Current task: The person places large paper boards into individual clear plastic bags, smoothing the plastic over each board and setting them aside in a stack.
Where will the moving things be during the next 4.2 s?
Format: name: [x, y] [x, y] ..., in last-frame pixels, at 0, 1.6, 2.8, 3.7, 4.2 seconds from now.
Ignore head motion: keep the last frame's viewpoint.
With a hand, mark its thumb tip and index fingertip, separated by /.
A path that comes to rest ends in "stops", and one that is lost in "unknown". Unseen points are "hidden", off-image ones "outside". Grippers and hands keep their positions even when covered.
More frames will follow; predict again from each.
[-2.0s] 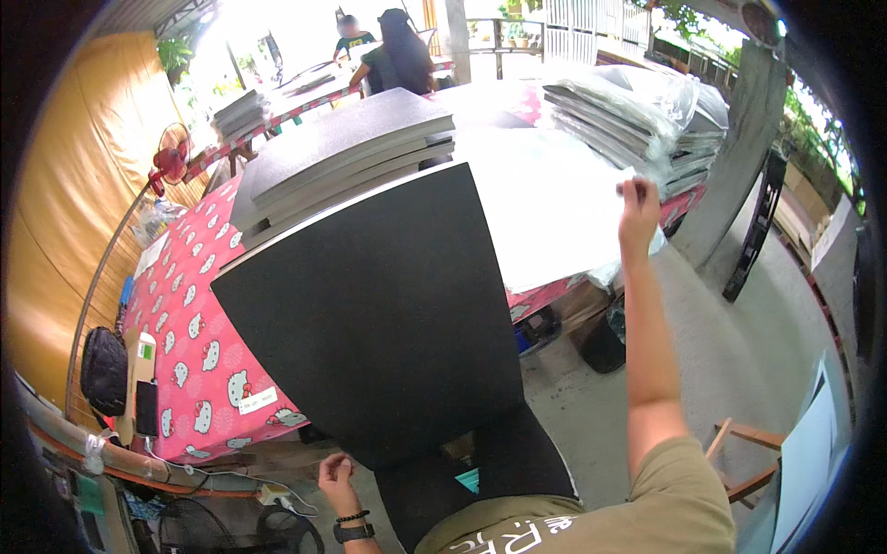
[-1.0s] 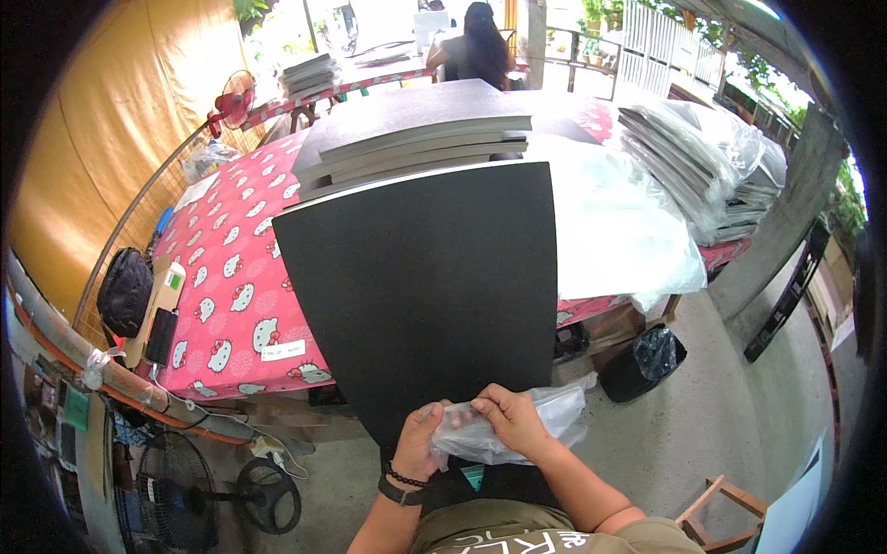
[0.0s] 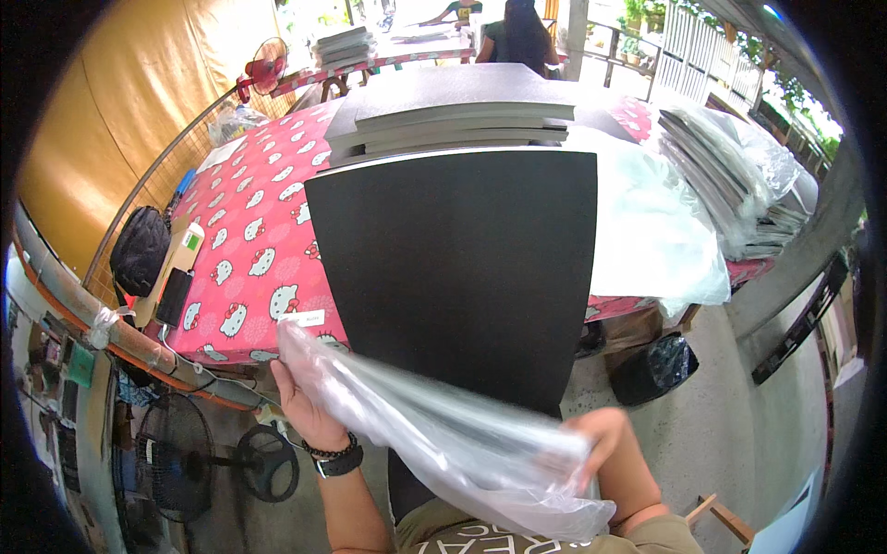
black and white paper board: [455, 277] [455, 277] [471, 327] [531, 509] [531, 509]
clear plastic bag: [443, 436] [471, 207] [484, 249] [532, 513] [532, 513]
left hand: [273, 372]/[304, 336] [251, 203]/[265, 195] [286, 259]/[294, 257] [377, 425]/[376, 420] [365, 430]/[365, 425]
right hand: [587, 485]/[568, 483] [618, 173]/[603, 162] [641, 219]/[628, 219] [583, 361]/[586, 358] [606, 271]/[608, 269]

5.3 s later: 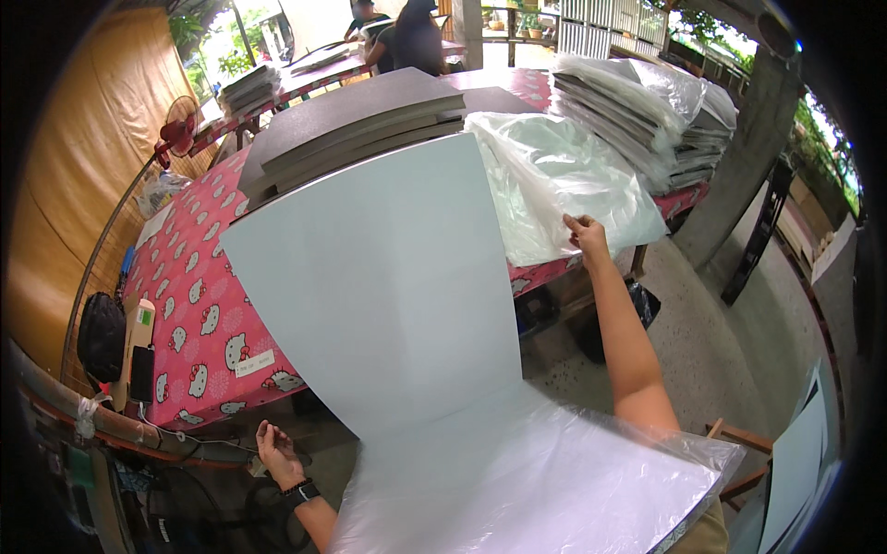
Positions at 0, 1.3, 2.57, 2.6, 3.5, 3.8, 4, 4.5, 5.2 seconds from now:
clear plastic bag: [554, 187] [563, 184] [496, 323] [486, 335] [339, 373] [343, 391] [369, 401] [392, 401] [519, 303]
left hand: [267, 427]/[263, 422] [269, 406]/[269, 400] [424, 427]/[407, 348] [431, 414]/[417, 351] [392, 326]/[402, 316] [363, 362]/[394, 339] [380, 358]/[395, 340] [360, 369]/[381, 351] [256, 401]/[259, 398]
right hand: [564, 216]/[570, 223] [542, 218]/[540, 217] [452, 396]/[439, 387] [444, 380]/[433, 369] [415, 319]/[427, 322] [421, 317]/[431, 317] [418, 326]/[424, 324] [454, 345]/[446, 354] [492, 289]/[475, 299]

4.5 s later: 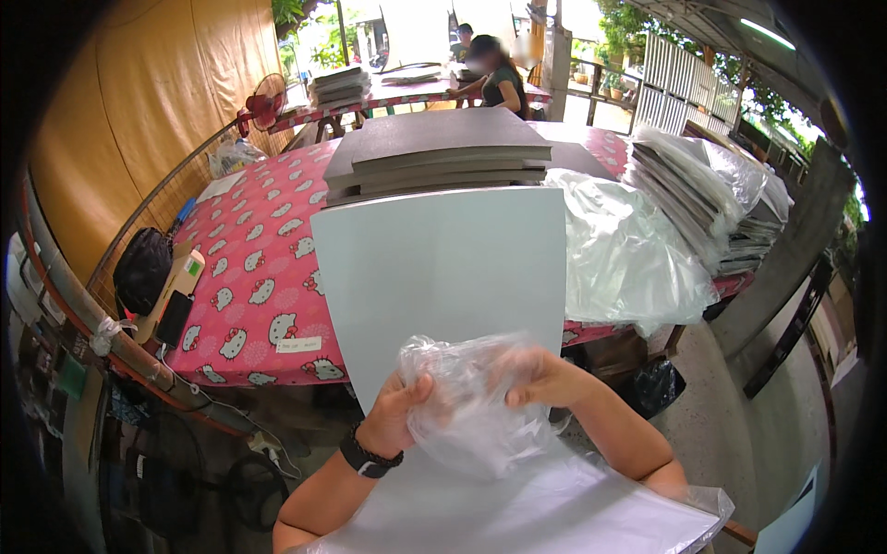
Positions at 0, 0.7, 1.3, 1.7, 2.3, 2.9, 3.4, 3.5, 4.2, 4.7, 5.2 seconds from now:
black and white paper board: [443, 294] [443, 294] [443, 294] [443, 294] [443, 294] [445, 318] [442, 317] [447, 321] [482, 503] stops
clear plastic bag: [471, 402] [586, 343] [413, 425] [490, 389] [414, 420] [449, 286] [438, 284] [444, 302] [489, 505] stops
clear plastic bag: hidden [256, 378] [254, 347] hidden hidden [307, 354] [314, 401] [326, 420] [335, 417] [415, 360] [412, 381]
left hand: [423, 375]/[444, 364] [302, 380]/[305, 378] [255, 349]/[285, 329] [267, 393]/[295, 371] [264, 370]/[285, 341] [304, 251]/[295, 239] [309, 356]/[310, 359] [328, 396]/[325, 399] [334, 413]/[329, 414] [452, 346]/[465, 316] [437, 361]/[455, 363]
right hand: [514, 372]/[503, 380] [555, 331]/[538, 337] [577, 486]/[550, 488] [641, 360]/[607, 360] [606, 426]/[578, 414] [581, 213]/[578, 198] [574, 317]/[566, 312] [579, 353]/[574, 347] [568, 406]/[573, 408] [466, 363]/[460, 363] [470, 362]/[471, 371]

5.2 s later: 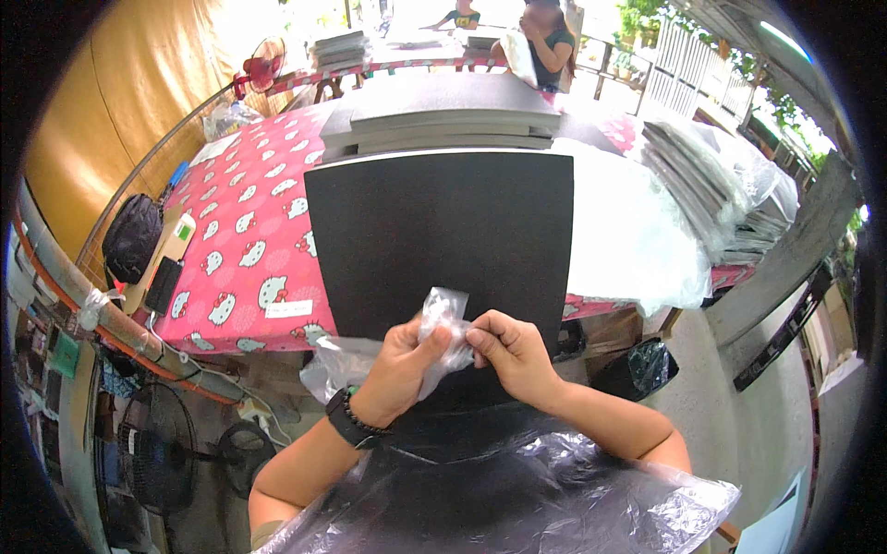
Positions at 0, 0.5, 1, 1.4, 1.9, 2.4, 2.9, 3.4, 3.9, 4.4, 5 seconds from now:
black and white paper board: [443, 263] [443, 263] [443, 263] [443, 263] [443, 263] [448, 293] [451, 303] [416, 321] [444, 307] [467, 481] outside
clear plastic bag: [409, 349] [448, 366] [447, 356] [412, 408] [456, 264] [444, 251] [446, 270] [438, 311] [442, 304] [467, 484] outside
left hand: [436, 329]/[455, 331] [474, 392]/[462, 320] [257, 334]/[292, 319] [240, 314]/[243, 291] [290, 225]/[286, 193] [300, 205]/[300, 171] [263, 213]/[267, 208] [242, 249]/[262, 250] [346, 413]/[347, 406] [364, 410]/[358, 411] [461, 546]/[504, 523]
right hand: [471, 331]/[471, 341] [484, 375]/[482, 371] [654, 337]/[636, 316] [608, 362]/[590, 362] [586, 181]/[581, 152] [576, 191]/[576, 157] [622, 211]/[611, 204] [625, 254]/[613, 244] [577, 364]/[572, 360] [546, 381]/[547, 376] [560, 394]/[563, 386]

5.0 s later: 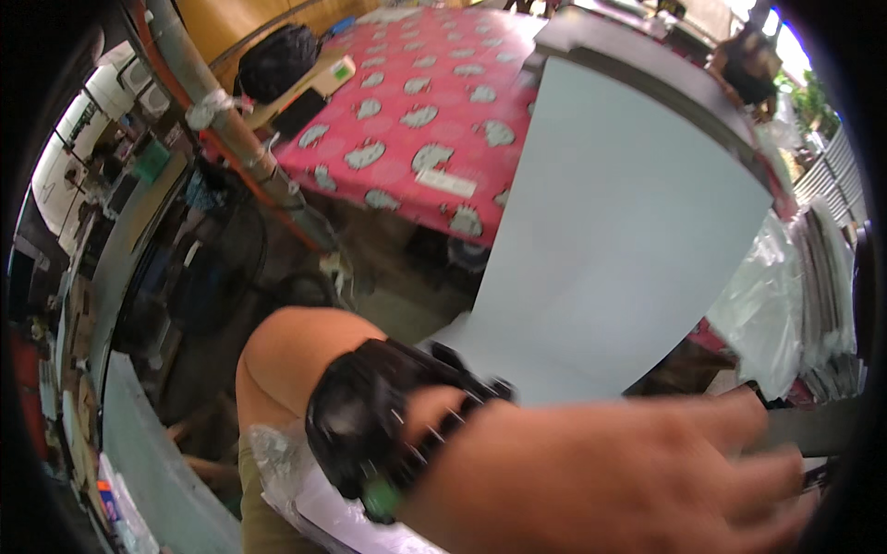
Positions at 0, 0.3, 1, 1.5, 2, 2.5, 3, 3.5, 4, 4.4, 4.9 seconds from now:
black and white paper board: hidden hidden hidden hidden [596, 100] outside hidden hidden hidden hidden hidden
clear plastic bag: hidden hidden hidden hidden [596, 100] outside hidden hidden hidden hidden hidden
black and white paper board: [374, 519] [374, 519] [374, 519] [550, 418] [474, 326] [401, 239] [349, 177] [376, 156] [376, 145] [394, 144] [394, 144]
clear plastic bag: [360, 515] [360, 515] [360, 515] [550, 418] [473, 326] [401, 239] [349, 177] [376, 156] [376, 145] [394, 144] [394, 144]
stack of white-faced paper boards: [610, 229] [610, 229] [610, 229] [610, 229] [610, 229] [610, 229] [610, 229] [610, 229] [602, 223] [607, 228] [592, 222]
left hand: [605, 509]/[668, 496] [576, 503]/[636, 499] [423, 505]/[445, 525] [419, 379]/[460, 370] [471, 221]/[468, 191] [490, 137]/[401, 103] [315, 218]/[331, 201] [324, 205]/[305, 213] [453, 202]/[429, 166] [396, 210]/[366, 188] [443, 291]/[451, 284]
right hand: [628, 393]/[633, 387] [633, 404]/[639, 397] [631, 414]/[642, 406] [626, 420]/[639, 409] [685, 353]/[691, 340] [639, 189]/[655, 182] [373, 248]/[352, 229] [533, 365]/[524, 354] [649, 355]/[650, 347] [633, 374]/[635, 366] [630, 366]/[631, 359]

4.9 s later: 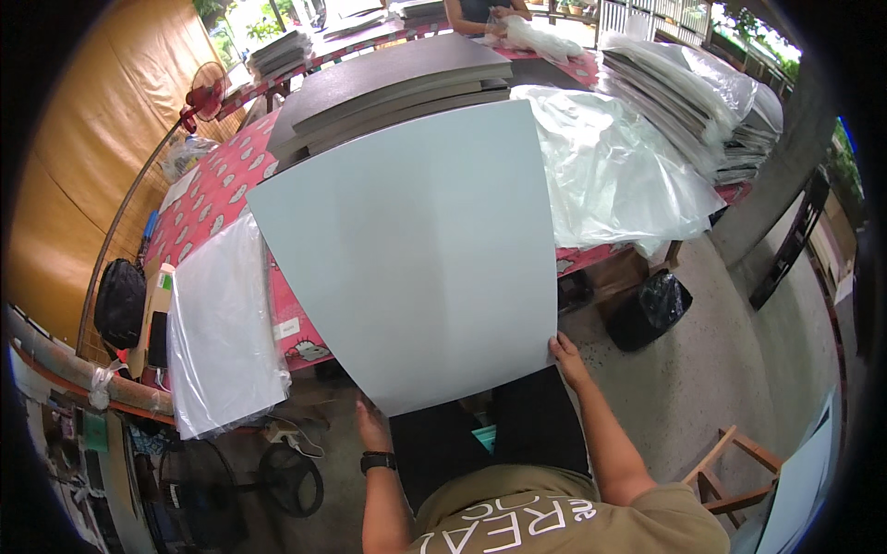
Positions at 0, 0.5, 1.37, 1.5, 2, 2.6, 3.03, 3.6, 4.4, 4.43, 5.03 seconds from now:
stack of white-faced paper boards: [423, 256] [429, 297] [431, 261] [425, 266] [427, 254] stops
clear plastic bag: [617, 173] [617, 173] [617, 173] [617, 173] [617, 173] [602, 172] [611, 171] [608, 172] [611, 163] [618, 168] [502, 400]
left hand: [355, 402]/[360, 391] [351, 430]/[365, 423] [363, 414]/[370, 409] [362, 412]/[368, 404] [363, 401]/[365, 393] [336, 390]/[324, 379] [433, 361]/[427, 350] [397, 399]/[391, 390] [383, 400]/[360, 379] [390, 397]/[361, 370] [432, 367]/[434, 356]
right hand: [551, 336]/[551, 327] [578, 332]/[572, 341] [559, 350]/[553, 346] [557, 343]/[552, 339] [609, 246]/[609, 232] [653, 173]/[652, 175] [633, 198]/[635, 191] [602, 219]/[604, 214] [690, 131]/[682, 131] [667, 142]/[658, 144] [477, 362]/[481, 356]

